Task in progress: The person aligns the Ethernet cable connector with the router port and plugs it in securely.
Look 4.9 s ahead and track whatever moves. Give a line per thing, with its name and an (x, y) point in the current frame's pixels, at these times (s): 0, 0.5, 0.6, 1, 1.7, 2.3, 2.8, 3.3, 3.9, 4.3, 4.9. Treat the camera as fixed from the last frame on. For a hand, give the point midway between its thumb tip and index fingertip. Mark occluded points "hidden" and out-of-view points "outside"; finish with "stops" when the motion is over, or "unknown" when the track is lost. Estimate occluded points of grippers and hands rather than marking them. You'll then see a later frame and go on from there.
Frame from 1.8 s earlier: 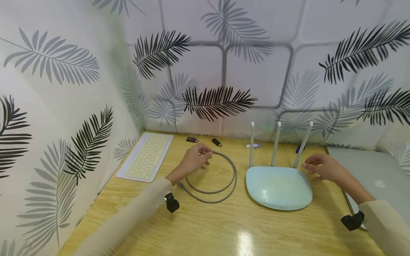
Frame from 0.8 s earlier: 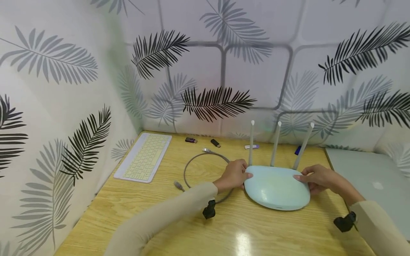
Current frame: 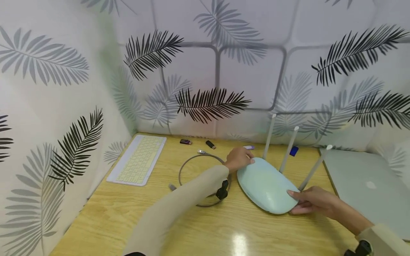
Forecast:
white router with three antennas: (268, 185) (263, 184) (263, 183) (262, 182) (262, 181) (262, 181) (262, 181) (262, 181) (263, 183) (268, 182) (274, 177)
left hand: (252, 157) (258, 154) (261, 154) (261, 153) (263, 152) (256, 187) (261, 204) (261, 200) (258, 201) (254, 197) (246, 175)
right hand: (283, 193) (273, 198) (272, 198) (270, 198) (272, 210) (300, 166) (275, 148) (265, 152) (272, 160) (283, 165) (295, 173)

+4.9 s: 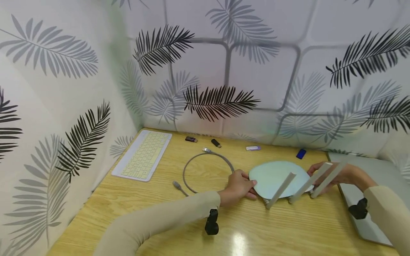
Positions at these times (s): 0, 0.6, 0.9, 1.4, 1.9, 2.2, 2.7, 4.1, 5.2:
gray Ethernet cable: (208, 181) (208, 181) (208, 181) (208, 181) (208, 181) (208, 181) (208, 181) (215, 194) (222, 209)
left hand: (252, 176) (252, 163) (252, 162) (253, 163) (239, 153) (223, 151) (191, 171) (183, 179) (199, 165)
right hand: (302, 177) (298, 178) (300, 174) (295, 171) stops

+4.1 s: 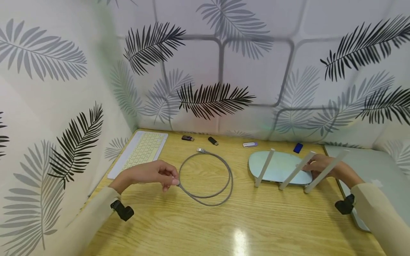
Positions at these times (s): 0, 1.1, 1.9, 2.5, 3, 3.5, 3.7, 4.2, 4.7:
white router with three antennas: (280, 168) (280, 168) (275, 166) (275, 166) (268, 167) stops
gray Ethernet cable: (210, 196) (217, 214) (266, 209) (298, 207) (273, 224) stops
left hand: (180, 179) (195, 165) (243, 198) (267, 195) (262, 187) (261, 183) stops
right hand: (294, 166) (295, 166) (291, 166) (291, 166) (284, 164) (283, 164) (282, 164) (282, 161) (281, 167)

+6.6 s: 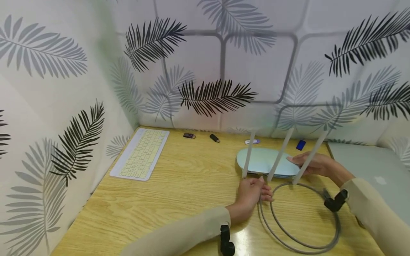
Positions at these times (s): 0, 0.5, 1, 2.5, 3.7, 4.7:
left hand: (262, 175) (261, 174) (261, 173) (264, 177) (263, 189) unknown

